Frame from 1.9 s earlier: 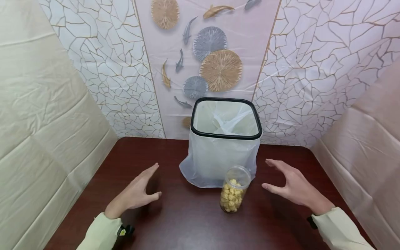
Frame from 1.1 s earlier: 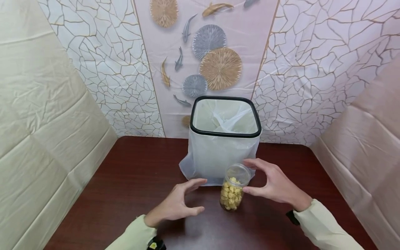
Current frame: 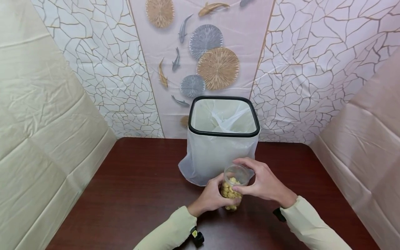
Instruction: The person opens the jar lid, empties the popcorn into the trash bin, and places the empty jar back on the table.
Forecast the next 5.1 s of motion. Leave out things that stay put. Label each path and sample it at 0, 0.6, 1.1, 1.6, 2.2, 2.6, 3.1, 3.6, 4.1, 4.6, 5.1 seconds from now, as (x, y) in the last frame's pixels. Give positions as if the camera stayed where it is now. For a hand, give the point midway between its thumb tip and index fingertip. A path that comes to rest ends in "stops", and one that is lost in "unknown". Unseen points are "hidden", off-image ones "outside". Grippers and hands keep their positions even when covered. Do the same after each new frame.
clear plastic jar: (233, 189) (226, 190) (210, 188) (199, 186) (198, 189) (197, 196) (194, 192) stops
clear round jar lid: (237, 174) (236, 177) (226, 181) (218, 180) (218, 183) (217, 189) (213, 185) stops
yellow popcorn: (231, 192) (222, 193) (206, 189) (197, 188) (196, 191) (196, 198) (193, 194) stops
left hand: (242, 189) (236, 189) (221, 188) (207, 184) (207, 188) (208, 195) (205, 193) stops
right hand: (236, 175) (235, 178) (229, 181) (218, 181) (218, 184) (218, 190) (218, 182) stops

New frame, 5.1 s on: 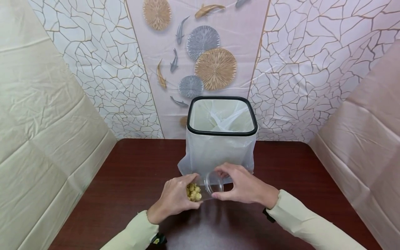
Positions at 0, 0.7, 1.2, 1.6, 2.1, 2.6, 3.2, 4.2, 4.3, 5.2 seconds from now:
clear plastic jar: (196, 190) (197, 190) (196, 189) (196, 190) (197, 189) (197, 188) (183, 185) (154, 181) (153, 179) (157, 127)
clear round jar lid: (215, 183) (216, 184) (215, 183) (215, 184) (217, 182) (220, 180) (245, 179) (256, 208) stops
yellow popcorn: (194, 192) (195, 192) (194, 190) (194, 191) (196, 190) (195, 190) (180, 187) (150, 186) (149, 184) (149, 131)
left hand: (205, 189) (206, 189) (204, 188) (205, 188) (207, 187) (207, 187) (192, 183) (162, 182) (160, 179) (160, 129)
right hand: (216, 182) (218, 182) (218, 182) (218, 183) (219, 181) (221, 180) (244, 177) (256, 207) (256, 204) (264, 128)

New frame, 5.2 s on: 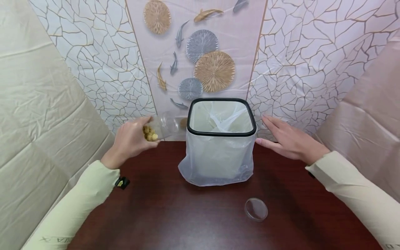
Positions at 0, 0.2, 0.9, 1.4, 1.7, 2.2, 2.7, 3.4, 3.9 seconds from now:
clear plastic jar: (157, 128) (163, 119) (170, 106) (173, 102) (177, 102) (181, 100) (186, 99) (185, 99) (176, 105)
yellow popcorn: (150, 133) (156, 123) (171, 111) (182, 109) (192, 112) (200, 115) (206, 123) hidden hidden
left hand: (161, 130) (166, 119) (176, 108) (183, 103) (188, 97) (196, 95) (204, 96) (200, 92) (181, 107)
right hand: (262, 128) (255, 121) (245, 121) unknown

